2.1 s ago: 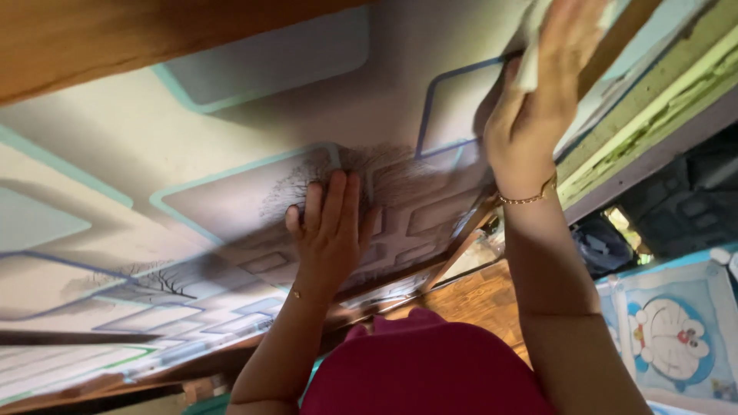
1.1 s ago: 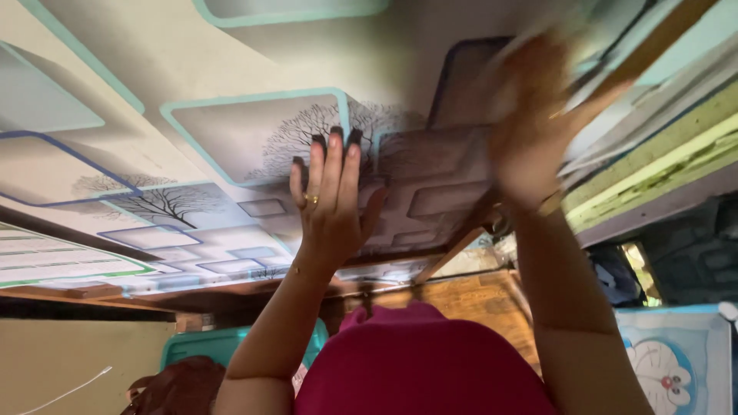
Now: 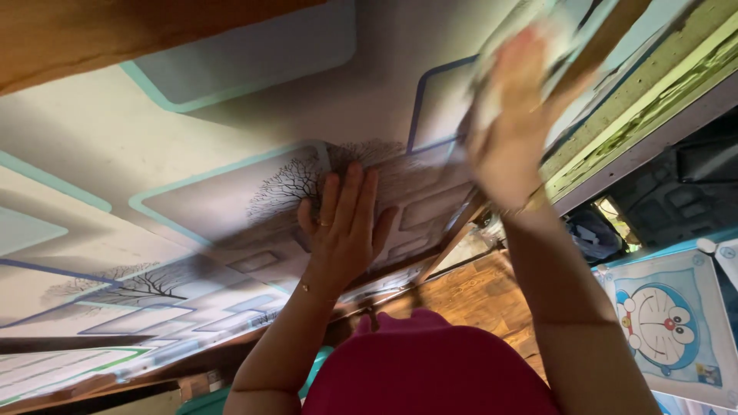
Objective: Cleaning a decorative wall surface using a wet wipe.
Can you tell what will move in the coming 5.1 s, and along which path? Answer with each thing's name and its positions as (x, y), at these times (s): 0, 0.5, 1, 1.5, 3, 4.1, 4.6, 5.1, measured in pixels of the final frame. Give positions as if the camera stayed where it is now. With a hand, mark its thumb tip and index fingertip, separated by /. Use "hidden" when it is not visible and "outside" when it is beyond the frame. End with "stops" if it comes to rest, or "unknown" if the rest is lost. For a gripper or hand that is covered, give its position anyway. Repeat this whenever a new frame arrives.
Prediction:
white wet wipe: (519, 58) (544, 40) (532, 33) (385, 76) (318, 174) (341, 99) (256, 168) (224, 172)
left hand: (393, 207)/(369, 172) (368, 224)/(339, 196) (349, 234)/(315, 208) (326, 239)/(281, 215) (353, 292)/(286, 310) (342, 291)/(267, 304) (318, 303)/(238, 322) (303, 303)/(220, 321)
right hand: (493, 82)/(510, 40) (514, 52)/(533, 2) (509, 57)/(516, 6) (392, 96)/(389, 55) (335, 182)/(297, 177) (357, 123)/(319, 110) (271, 185)/(232, 176) (259, 174)/(204, 171)

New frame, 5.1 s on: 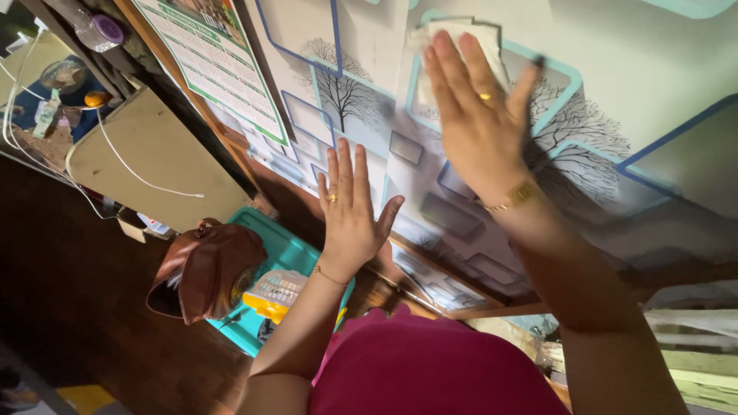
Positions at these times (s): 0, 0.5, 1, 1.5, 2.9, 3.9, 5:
white wet wipe: (459, 58) (446, 84) (437, 54) (491, 40) (381, 132) (505, 211) hidden
left hand: (400, 198)/(354, 148) (392, 193)/(346, 141) (387, 195)/(343, 145) (385, 199)/(342, 148) (366, 161)/(333, 107) (460, 222)/(453, 184) (457, 241)/(440, 205)
right hand: (475, 83)/(450, 44) (455, 101)/(438, 67) (435, 86)/(421, 46) (503, 58)/(488, 12) (387, 148)/(376, 119) (521, 217)/(512, 201) (685, 134)/(708, 78)

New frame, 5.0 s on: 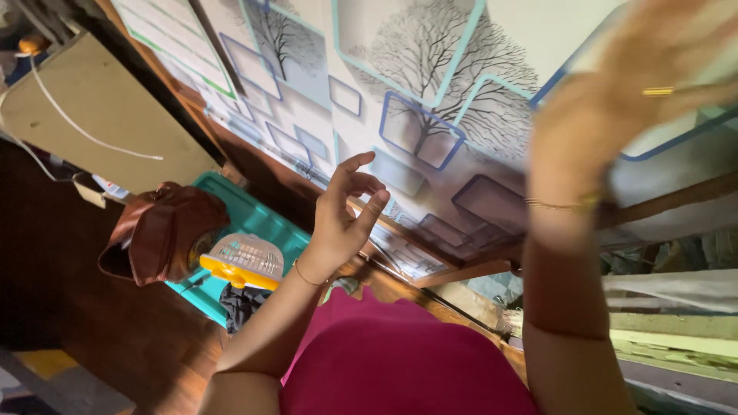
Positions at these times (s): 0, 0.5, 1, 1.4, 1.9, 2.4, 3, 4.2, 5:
white wet wipe: hidden (729, 54) outside outside outside outside outside outside outside
left hand: (387, 193)/(371, 155) (404, 165)/(395, 121) (365, 118)/(356, 67) (352, 107)/(346, 58) (360, 97)/(352, 45) (341, 92)/(327, 43) (392, 123)/(389, 76) (409, 114)/(409, 65) (419, 100)/(418, 48)
right hand: (614, 84)/(634, 19) (677, 88)/outside outside outside (598, 26)/outside outside (708, 100)/outside outside outside

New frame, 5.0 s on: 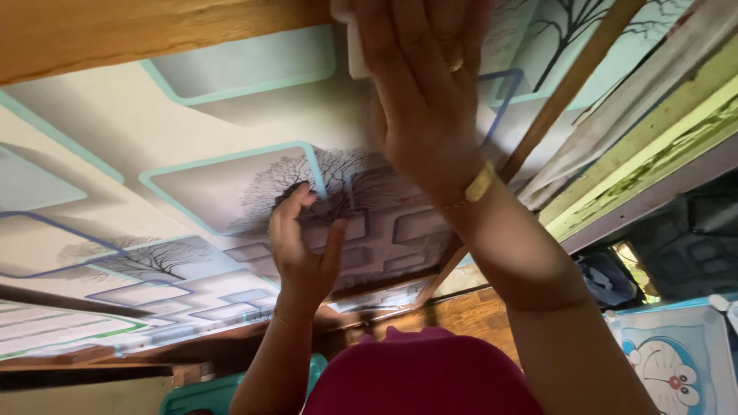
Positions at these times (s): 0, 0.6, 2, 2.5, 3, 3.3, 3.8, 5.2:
white wet wipe: (357, 35) (346, 42) (384, 101) (403, 240) (406, 301) (417, 325) (361, 306) (139, 195)
left hand: (338, 220)/(305, 188) (340, 223)/(305, 192) (352, 246)/(313, 214) (375, 293)/(358, 256) (397, 325)/(387, 318) (402, 346)/(395, 341) (340, 323)/(336, 317) (196, 279)/(174, 266)
right hand: (410, 55)/outside (413, 50)/outside (412, 124)/(392, 77) (440, 215)/(396, 223) (418, 289)/(398, 288) (422, 312)/(397, 313) (365, 297)/(347, 292) (175, 188)/(138, 146)

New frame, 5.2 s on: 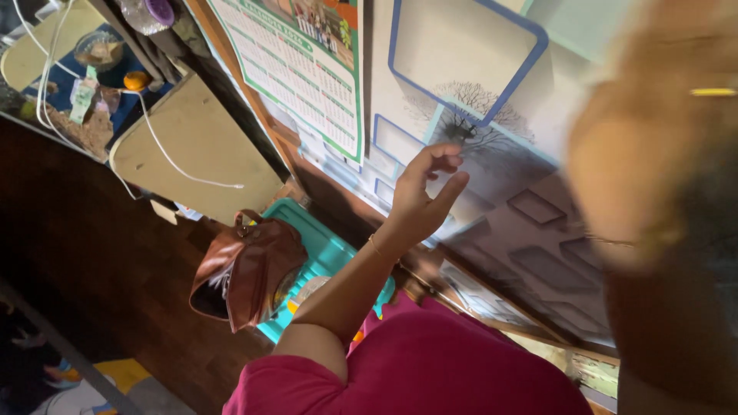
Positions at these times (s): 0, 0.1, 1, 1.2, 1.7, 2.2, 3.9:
white wet wipe: (559, 78) (559, 51) (562, 51) (609, 2) (581, 0) outside hidden
left hand: (465, 177)/(456, 149) (466, 176)/(459, 147) (449, 175)/(440, 144) (440, 179)/(431, 149) (428, 185)/(419, 156) (416, 185)/(406, 156) (387, 211)/(375, 184)
right hand: (597, 102)/(630, 30) (543, 93)/(564, 30) (558, 75)/(575, 20) (624, 51)/outside (586, 33)/outside (507, 34)/outside (477, 10)/(475, 16)

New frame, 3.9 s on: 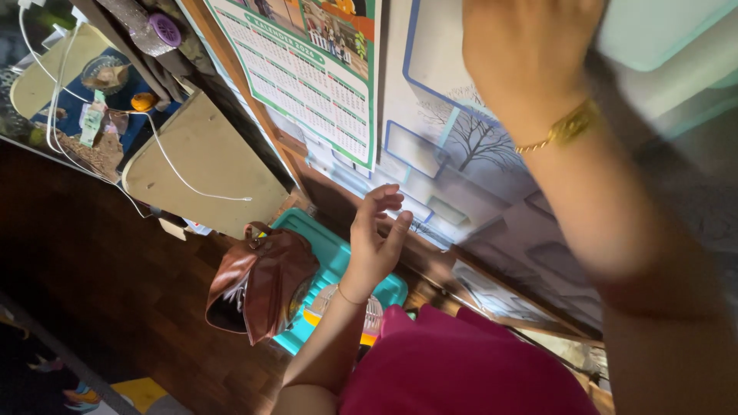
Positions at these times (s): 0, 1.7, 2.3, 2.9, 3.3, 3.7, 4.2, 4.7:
left hand: (410, 213)/(396, 187) (439, 210)/(430, 183) (451, 214)/(443, 184) (458, 211)/(450, 180) (450, 212)/(443, 182) (433, 208)/(424, 178) (431, 211)/(422, 180) (435, 214)/(426, 184)
right hand: (492, 13)/(489, 19) (624, 3)/outside outside outside outside outside outside outside

